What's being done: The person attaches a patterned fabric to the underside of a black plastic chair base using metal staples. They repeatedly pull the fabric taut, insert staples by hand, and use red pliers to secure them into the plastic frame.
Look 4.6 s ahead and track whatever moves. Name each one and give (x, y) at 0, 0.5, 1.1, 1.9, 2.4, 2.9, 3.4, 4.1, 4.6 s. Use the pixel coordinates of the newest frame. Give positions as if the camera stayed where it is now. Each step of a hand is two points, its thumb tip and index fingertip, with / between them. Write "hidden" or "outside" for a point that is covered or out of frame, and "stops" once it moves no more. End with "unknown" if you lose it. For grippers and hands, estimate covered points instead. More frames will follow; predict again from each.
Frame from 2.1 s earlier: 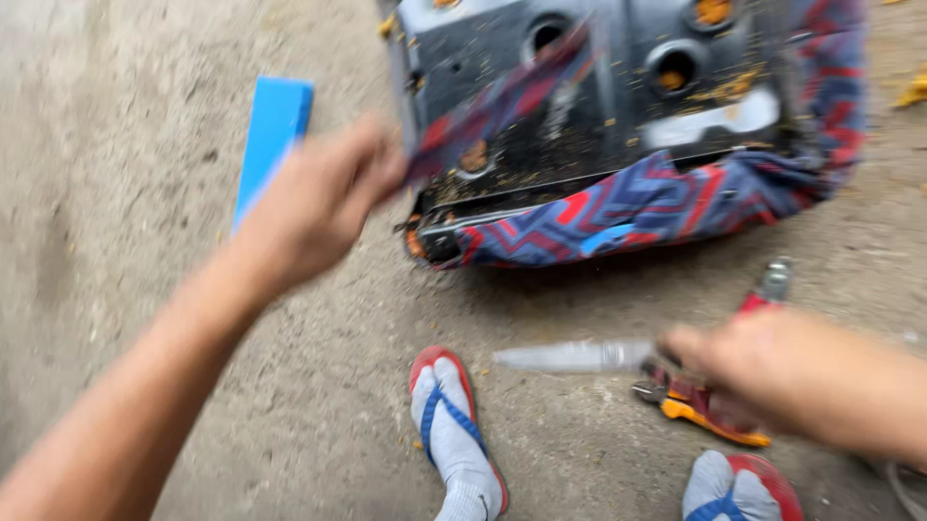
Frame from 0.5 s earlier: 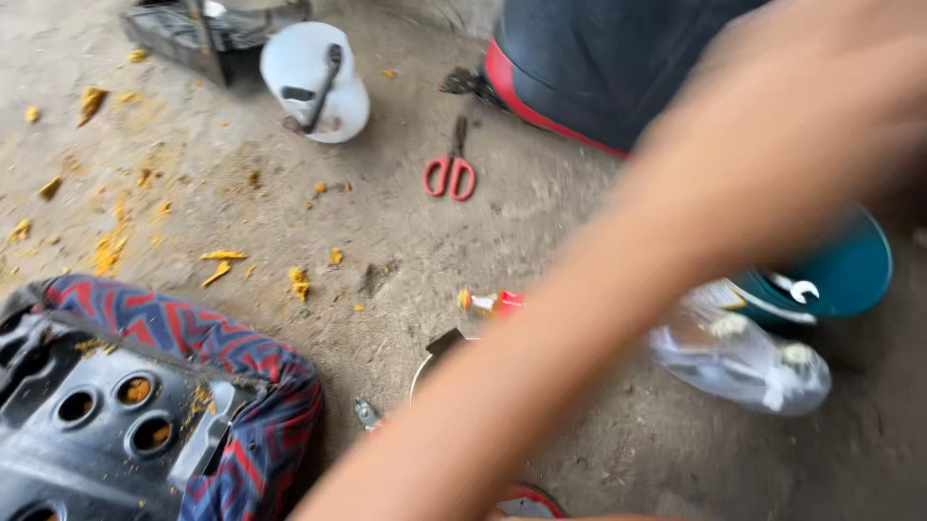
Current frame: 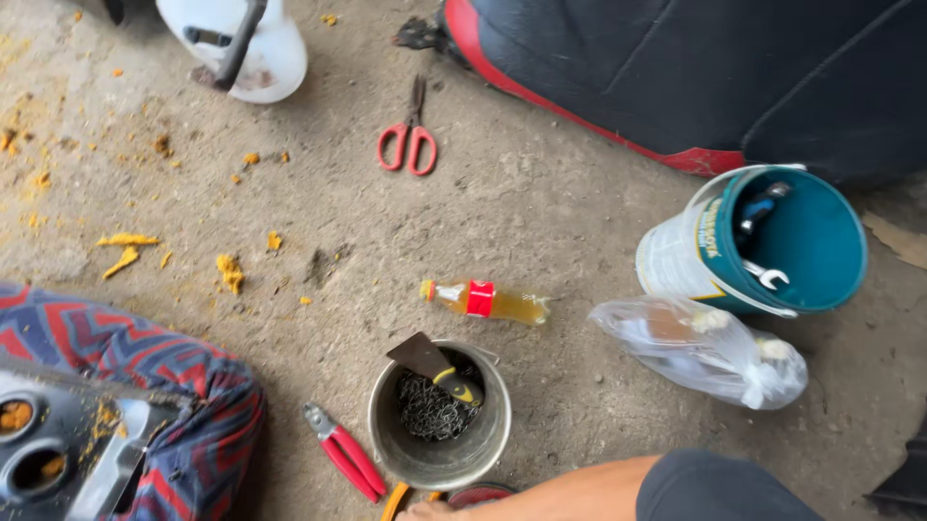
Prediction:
chair seat with patterned fabric cover: (94, 427) (94, 427) outside outside outside outside outside outside outside
left hand: (160, 489)/(109, 441) (158, 503)/(115, 475) outside outside outside unknown

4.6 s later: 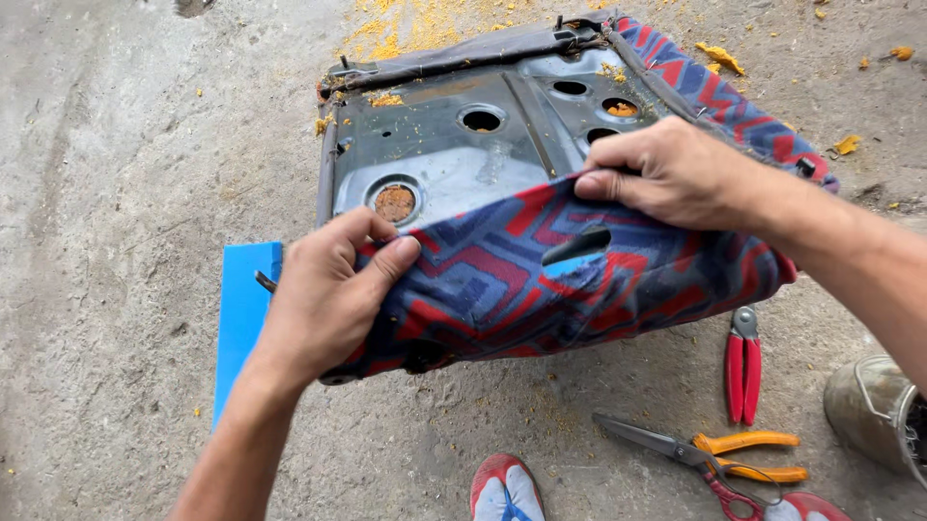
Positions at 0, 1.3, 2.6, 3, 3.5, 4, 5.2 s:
chair seat with patterned fabric cover: (550, 188) (512, 235) (520, 231) (519, 240) (505, 236) (521, 235) (514, 233)
left hand: (412, 247)/(400, 250) (455, 383)/(444, 374) (444, 350)/(439, 353) (493, 357)/(472, 347) (486, 346)/(475, 350) (497, 347)/(483, 352) (509, 374)/(494, 366)
right hand: (582, 191)/(583, 185) (501, 351)/(506, 344) (489, 335)/(497, 326) (489, 338)/(503, 333) (665, 322)/(677, 304) (897, 409)/(899, 401) outside

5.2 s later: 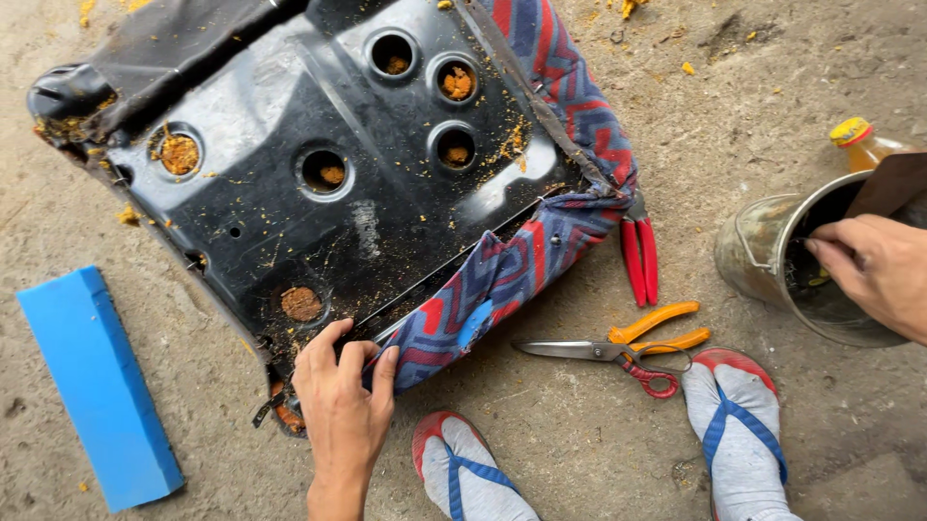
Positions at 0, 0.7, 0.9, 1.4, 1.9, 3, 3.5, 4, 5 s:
chair seat with patterned fabric cover: (355, 188) (360, 186) (356, 198) (356, 198) (356, 198) (356, 198) (356, 198) (356, 198) (379, 205)
red-handled pliers: (639, 250) (639, 250) (639, 250) (639, 250) (634, 257) (541, 345) (540, 353) (519, 358) (513, 315)
metal staple: hidden hidden hidden (563, 352) (531, 349) (493, 306) (527, 321) (526, 321) hidden
left hand: (393, 352)/(374, 350) (455, 334)/(442, 312) (450, 336)/(429, 319) (551, 346)/(554, 343) (525, 352)/(529, 343) (486, 316)/(479, 282) (491, 342)/(488, 301) (495, 342)/(494, 298) (418, 360)/(386, 339)

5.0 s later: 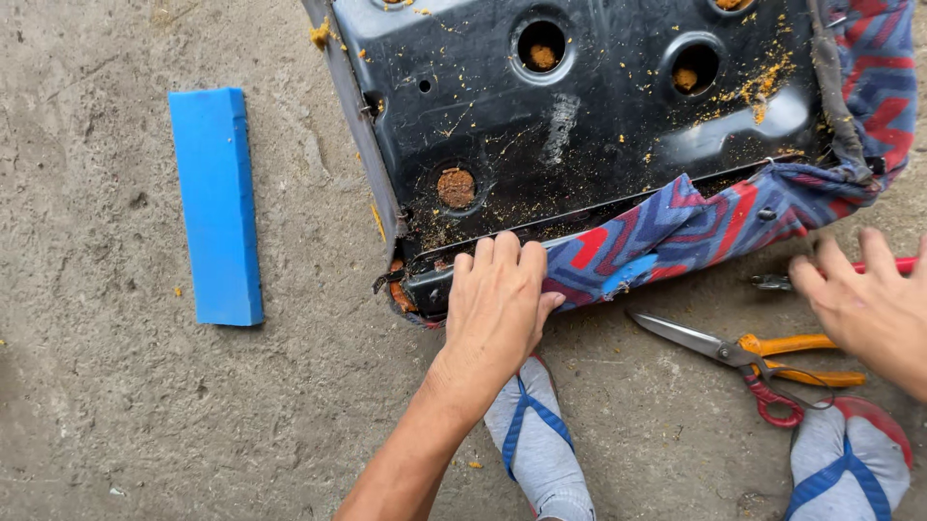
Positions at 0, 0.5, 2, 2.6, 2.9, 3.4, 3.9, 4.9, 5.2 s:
chair seat with patterned fabric cover: (579, 116) (594, 111) (574, 104) (571, 97) (570, 95) (571, 101) (576, 97) (565, 98) (576, 92)
red-handled pliers: (847, 272) (847, 272) (847, 272) (847, 272) (847, 272) (847, 272) (847, 272) (847, 272) (900, 256)
left hand: (561, 301)/(538, 266) (557, 284)/(553, 284) (672, 248)/(639, 214) (669, 220)/(648, 215) (667, 223)/(641, 222) (657, 198)/(630, 212) (659, 194)/(635, 199) (653, 191)/(627, 207) (656, 187)/(633, 202)
right hand: (823, 294)/(794, 257) (749, 304)/(753, 276) (686, 205)/(695, 191) (684, 224)/(670, 202) (678, 212)/(684, 205) (673, 199)/(685, 188) (684, 208)/(689, 180) (836, 309)/(857, 281) (795, 323)/(809, 277)

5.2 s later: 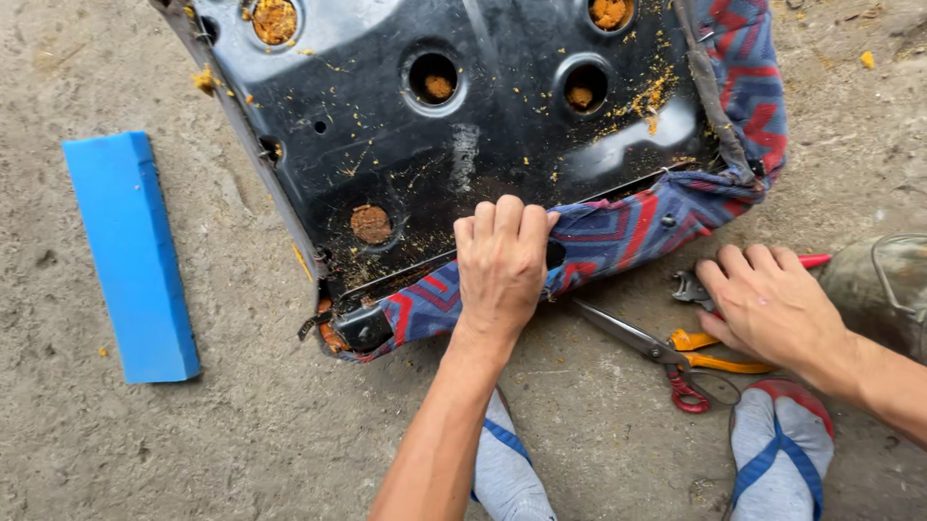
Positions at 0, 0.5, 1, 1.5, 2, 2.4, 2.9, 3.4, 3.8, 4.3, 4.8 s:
chair seat with patterned fabric cover: (474, 127) (471, 122) (463, 92) (454, 76) (456, 74) (451, 77) (455, 81) (463, 84) (467, 96) (475, 104) (475, 104)
red-handled pliers: (731, 287) (730, 306) (617, 229) (572, 174) (557, 141) (572, 163) (628, 235) (856, 221) outside outside (841, 419)
metal staple: hidden hidden (592, 221) (572, 203) (565, 190) (566, 198) hidden hidden hidden hidden hidden
left hand: (555, 214)/(536, 230) (555, 211)/(533, 223) (550, 196)/(529, 206) (543, 179)/(522, 185) (530, 168)/(514, 188) (529, 168)/(513, 185) (540, 183)/(516, 193) (499, 273)/(470, 248) (475, 298)/(444, 268) (395, 274)/(380, 283) (773, 417)/(756, 362)
right hand: (705, 318)/(712, 274) (711, 322)/(697, 292) (650, 270)/(600, 267) (605, 223)/(597, 247) (608, 189)/(603, 223) (608, 221)/(593, 237) (653, 285)/(618, 276) (808, 209)/(791, 201) outside outside outside/(870, 360)

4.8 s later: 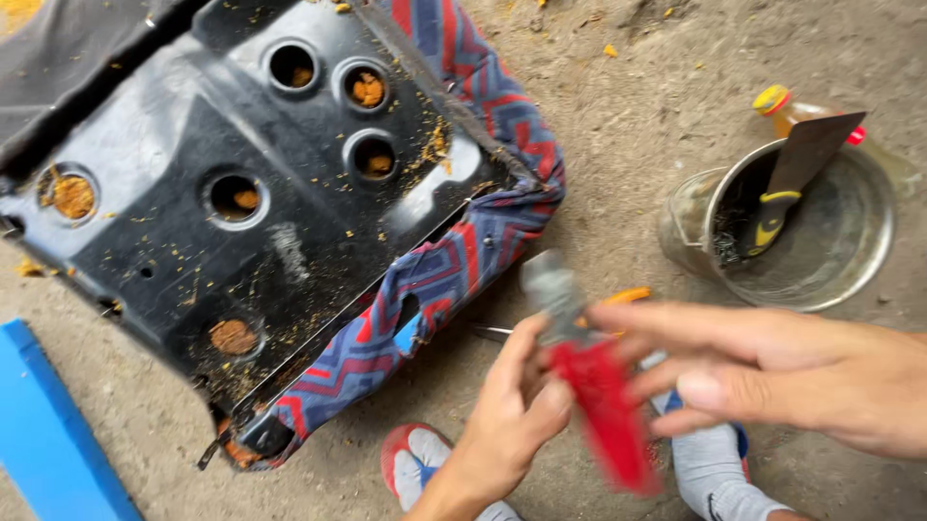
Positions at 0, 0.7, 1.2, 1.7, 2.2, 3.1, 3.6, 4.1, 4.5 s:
red-handled pliers: (591, 376) (507, 306) (516, 284) (509, 286) (501, 289) (426, 343) (426, 343) (452, 334) (473, 342)
metal staple: hidden hidden hidden hidden hidden (322, 302) (225, 311) (264, 292) (274, 302)
left hand: (553, 392)/(561, 343) (497, 344)/(488, 296) (494, 326)/(504, 271) (503, 334)/(496, 283) (500, 346)/(488, 295) (320, 325)/(326, 297) (214, 322)/(235, 306) (252, 300)/(273, 287) (261, 309)/(274, 288)

